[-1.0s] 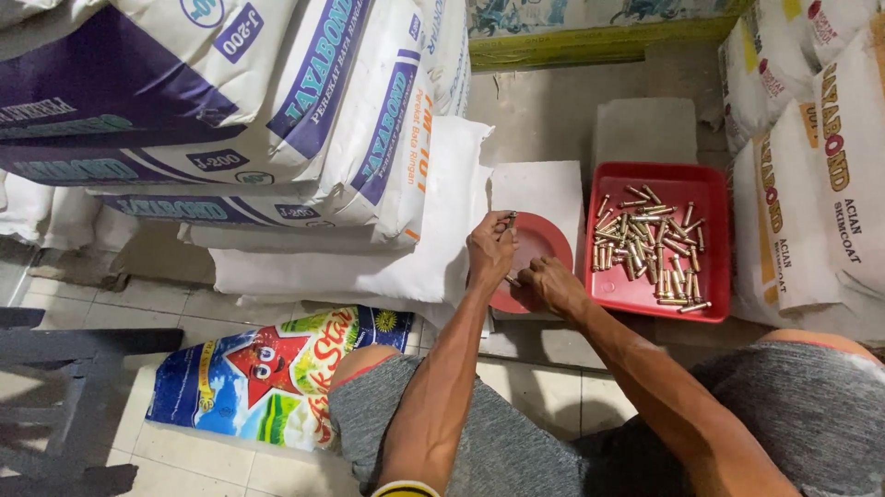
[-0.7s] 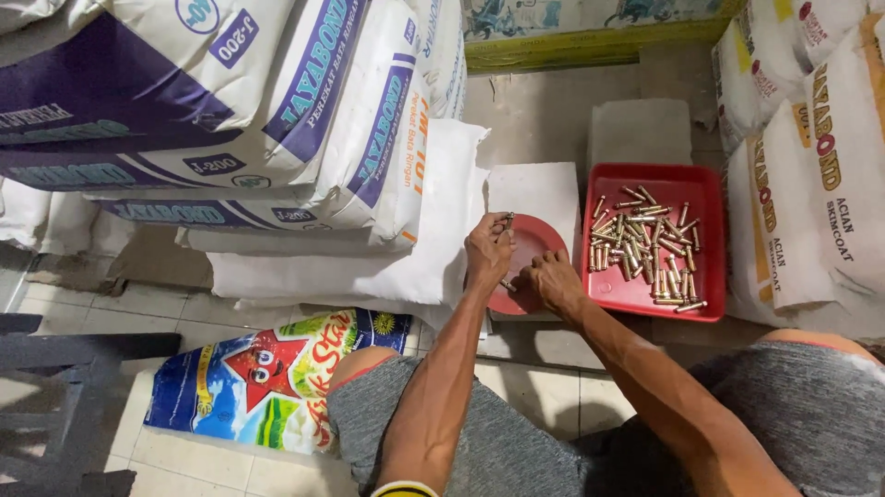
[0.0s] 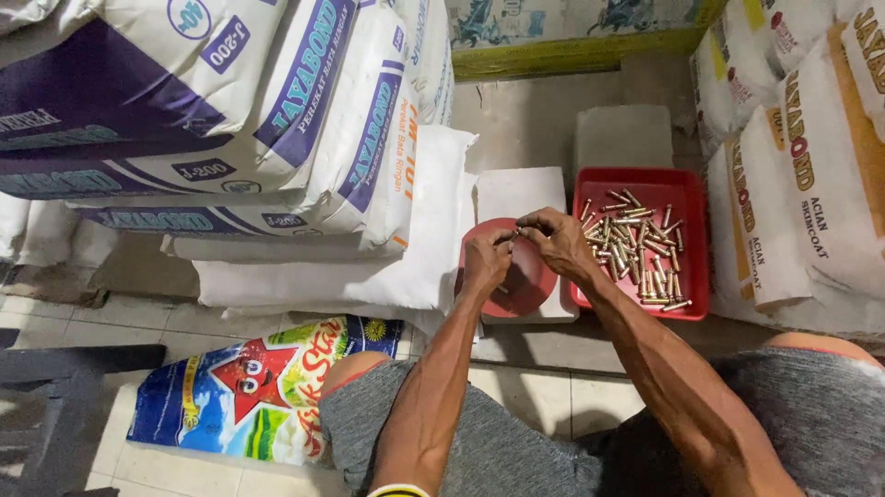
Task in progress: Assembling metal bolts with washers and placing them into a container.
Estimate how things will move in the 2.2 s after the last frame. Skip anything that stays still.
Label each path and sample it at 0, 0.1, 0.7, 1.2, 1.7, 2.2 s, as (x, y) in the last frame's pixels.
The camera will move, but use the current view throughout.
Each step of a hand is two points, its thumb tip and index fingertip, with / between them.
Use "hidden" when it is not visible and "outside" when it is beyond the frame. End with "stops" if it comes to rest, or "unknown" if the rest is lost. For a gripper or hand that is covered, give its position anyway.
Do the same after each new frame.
metal anchor bolt: (510, 235) (512, 234) (521, 236) (527, 235) (534, 231) (549, 217)
small metal washer nut: (520, 231) (522, 230) (533, 230) (538, 230) hidden hidden
left hand: (511, 242)/(513, 232) (514, 243)/(515, 233) (524, 245)/(525, 234) (525, 244)/(532, 238) (532, 240)/(538, 231) (543, 222)/(553, 219)
right hand: (523, 230)/(519, 222) (525, 229)/(521, 222) (535, 233)/(532, 225) (543, 233)/(542, 230) (547, 223)/(549, 227) (564, 214)/(565, 216)

